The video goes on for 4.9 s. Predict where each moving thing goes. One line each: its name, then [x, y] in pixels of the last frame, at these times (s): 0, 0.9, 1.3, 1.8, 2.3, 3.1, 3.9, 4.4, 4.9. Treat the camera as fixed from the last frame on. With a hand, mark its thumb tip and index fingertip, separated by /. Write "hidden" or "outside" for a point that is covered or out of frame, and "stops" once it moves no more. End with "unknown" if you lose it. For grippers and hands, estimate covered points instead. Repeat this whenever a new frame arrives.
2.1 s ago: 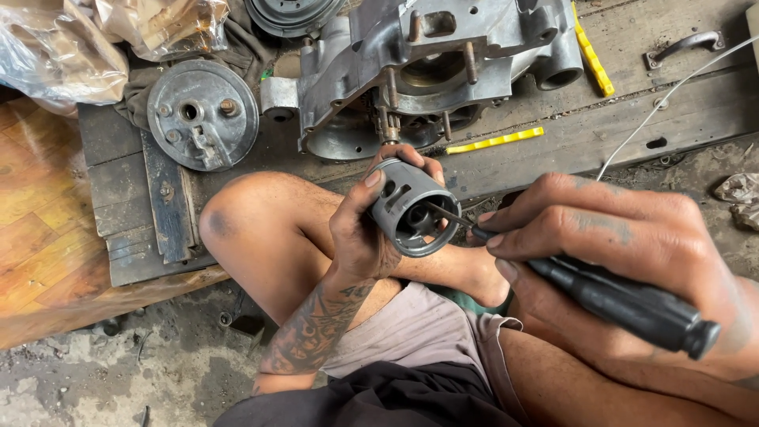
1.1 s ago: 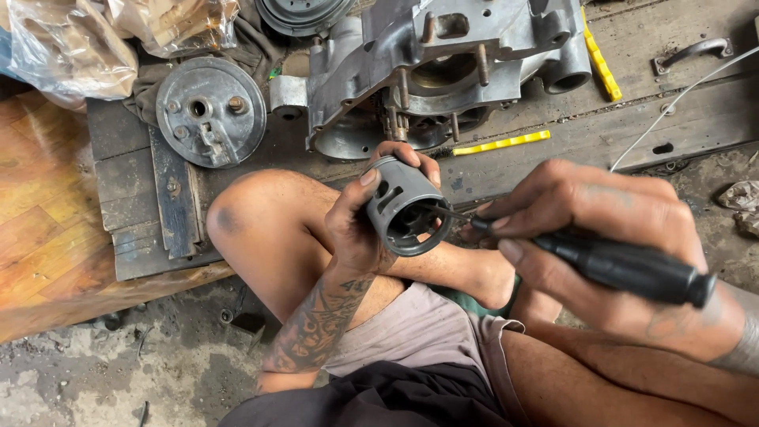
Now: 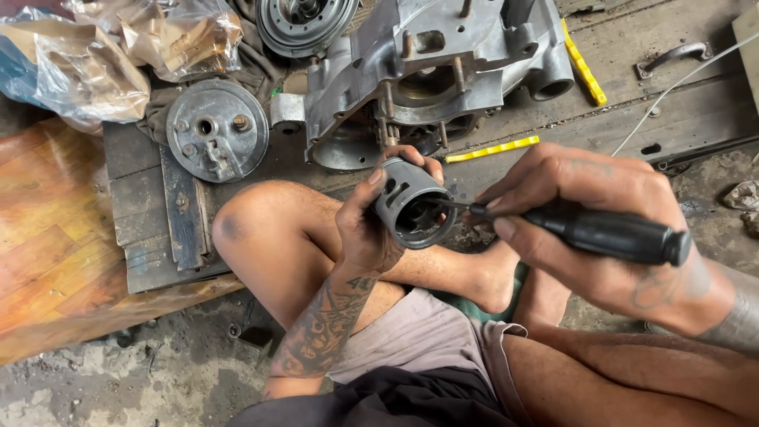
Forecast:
gray metal piston: [413, 204] [400, 207] [402, 209] [419, 220] [411, 209] [407, 211] [420, 208] [412, 215] [411, 208]
black-handled thin metal file: [567, 227] [569, 264] [560, 264] [570, 287] [527, 316] [584, 245] [567, 236] [587, 228] [567, 257]
left hand: [382, 175]/[414, 160] [365, 173]/[403, 158] [367, 174]/[408, 164] [393, 179]/[434, 180] [381, 172]/[420, 164] [371, 175]/[413, 163] [388, 180]/[417, 162] [376, 180]/[420, 164] [375, 170]/[417, 158]
right hand: [504, 238]/[507, 223] [501, 271]/[499, 248] [515, 292]/[499, 256] [528, 303]/[494, 284] [514, 335]/[493, 307] [509, 251]/[519, 238] [504, 250]/[499, 231] [510, 242]/[516, 229] [491, 274]/[505, 228]

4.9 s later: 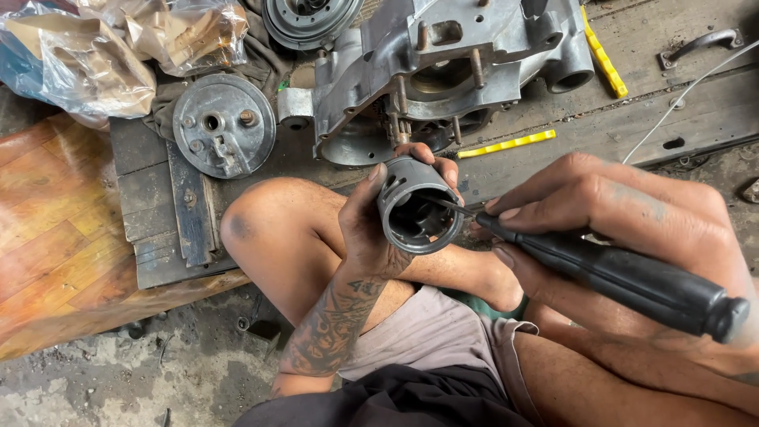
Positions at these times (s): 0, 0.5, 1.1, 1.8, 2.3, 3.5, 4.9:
gray metal piston: [419, 208] [421, 208] [422, 209] [421, 206] [428, 205] [417, 193] [437, 189]
black-handled thin metal file: [584, 263] [608, 244] [608, 247] [605, 234] [572, 281] [552, 259] [556, 247]
left hand: [382, 168]/[426, 157] [384, 170]/[426, 159] [385, 170]/[427, 159] [385, 170]/[424, 156] [389, 172]/[427, 157] [383, 169]/[414, 147] [402, 179]/[441, 151]
right hand: [502, 279]/[518, 232] [513, 254]/[533, 218] [518, 254]/[541, 229] [516, 239]/[545, 220] [507, 276]/[507, 243] [516, 268]/[499, 244] [516, 261]/[502, 240]

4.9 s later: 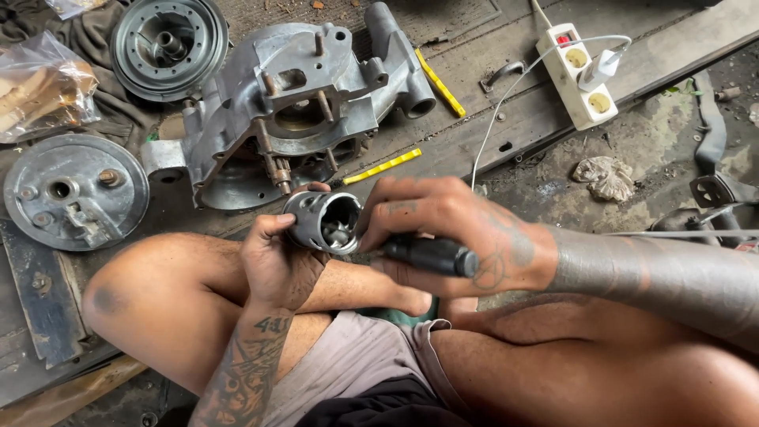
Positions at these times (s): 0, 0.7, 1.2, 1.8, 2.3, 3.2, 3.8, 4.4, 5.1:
black-handled thin metal file: [415, 251] [419, 233] [410, 250] [409, 245] [407, 266] [409, 248] [409, 239] stops
left hand: [288, 218]/[321, 187] [288, 217]/[322, 186] [291, 218]/[324, 188] [295, 219]/[328, 191] [294, 219]/[325, 191] [302, 221]/[323, 190] [304, 220]/[325, 189] stops
right hand: [388, 271]/[372, 255] [393, 248]/[372, 234] [386, 273]/[365, 256] [382, 266]/[371, 249] [377, 286]/[359, 270] [383, 274]/[364, 259] [383, 270]/[368, 255] [380, 266]/[368, 253] [378, 274]/[369, 260]

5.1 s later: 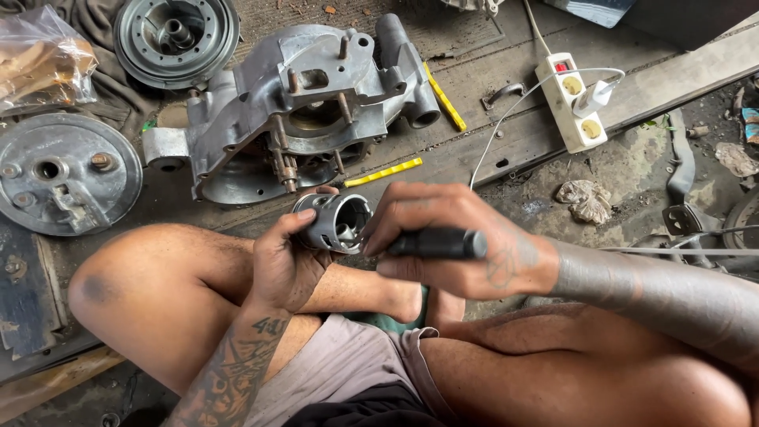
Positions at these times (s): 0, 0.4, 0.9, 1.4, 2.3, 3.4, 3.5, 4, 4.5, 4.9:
gray metal piston: [334, 222] [333, 225] [329, 222] [319, 236] [324, 222] [337, 227] [336, 229] [356, 245] stops
black-handled thin metal file: [421, 242] [430, 233] [483, 230] [492, 255] [489, 288] [493, 295] [494, 313] [505, 267] [487, 274] [508, 261]
left hand: [308, 216]/[331, 190] [304, 215]/[328, 190] [294, 211]/[319, 186] [285, 224]/[310, 194] [289, 231]/[318, 193] [295, 223]/[339, 197] [295, 226]/[334, 198] [330, 242]/[348, 210] [326, 242]/[342, 209] [325, 239]/[343, 206]
right hand: [386, 273]/[378, 259] [392, 261]/[385, 247] [449, 259]/[430, 234] [442, 275]/[435, 250] [453, 286]/[431, 278] [449, 294]/[435, 275] [455, 311]/[432, 290] [480, 285]/[473, 254] [454, 296]/[439, 272] [485, 285]/[477, 255]

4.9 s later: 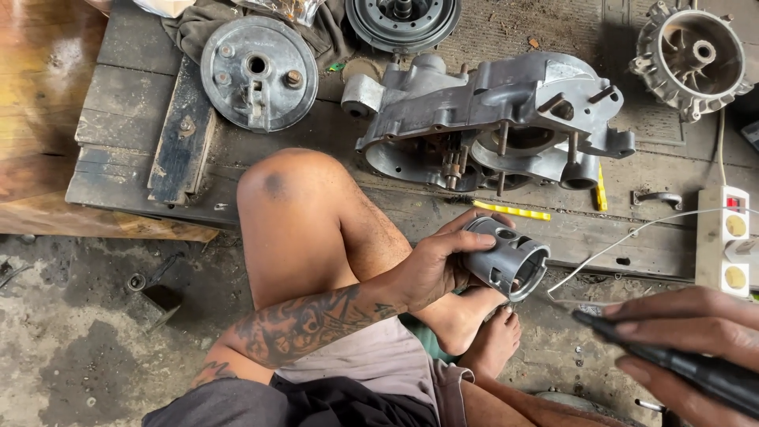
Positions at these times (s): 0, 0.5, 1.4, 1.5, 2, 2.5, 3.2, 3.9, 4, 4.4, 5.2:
gray metal piston: [504, 257] [505, 260] [504, 255] [504, 252] [495, 252] [493, 255] [493, 253] [484, 248] [484, 245] [491, 252] [466, 206]
black-handled thin metal file: [664, 358] [677, 342] [662, 337] [662, 339] [648, 331] [644, 347] [641, 350] [676, 393] [677, 394] [676, 402] outside
left hand: [483, 242]/[510, 223] [484, 245]/[510, 227] [483, 236]/[509, 223] [481, 235]/[506, 219] [473, 234]/[503, 221] [469, 232]/[500, 216] [468, 231]/[497, 219] [455, 222]/[491, 204] [454, 223]/[491, 203] [475, 258]/[498, 217] [422, 177]/[485, 187]
right hand: [618, 365]/[633, 336] [627, 338]/[640, 312] [607, 336]/[614, 308] [606, 343]/[607, 311] [601, 337]/[604, 300] [606, 348]/[604, 314] [604, 372]/[592, 347] [647, 417]/[655, 389] [640, 412]/[652, 382] [623, 398]/[633, 371] outside

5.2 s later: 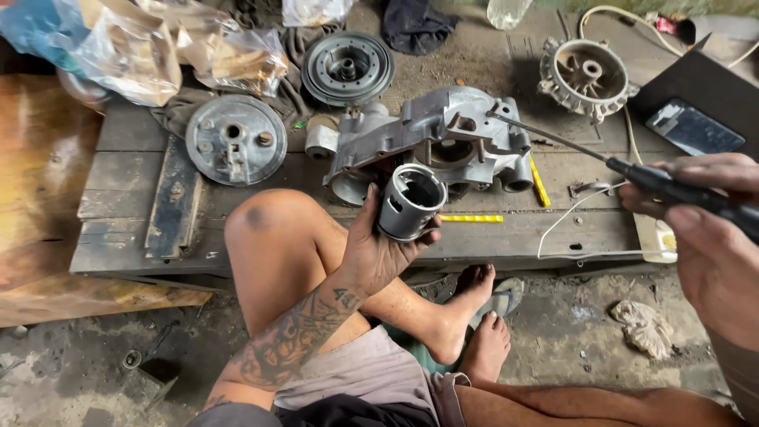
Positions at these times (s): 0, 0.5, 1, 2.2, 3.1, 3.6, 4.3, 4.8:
gray metal piston: [412, 203] [423, 210] [484, 293] [524, 292] [551, 360] [511, 346] [512, 340] [502, 339]
black-handled thin metal file: [646, 178] outside outside outside outside outside outside outside
left hand: [372, 186]/[424, 185] [381, 180]/[451, 188] [446, 286]/[488, 257] [499, 300]/[521, 251] [526, 385]/[555, 334] [497, 343]/[513, 327] [506, 318]/[525, 307] [496, 308]/[517, 313]
right hand: [692, 214]/[696, 167] outside outside outside outside outside outside outside

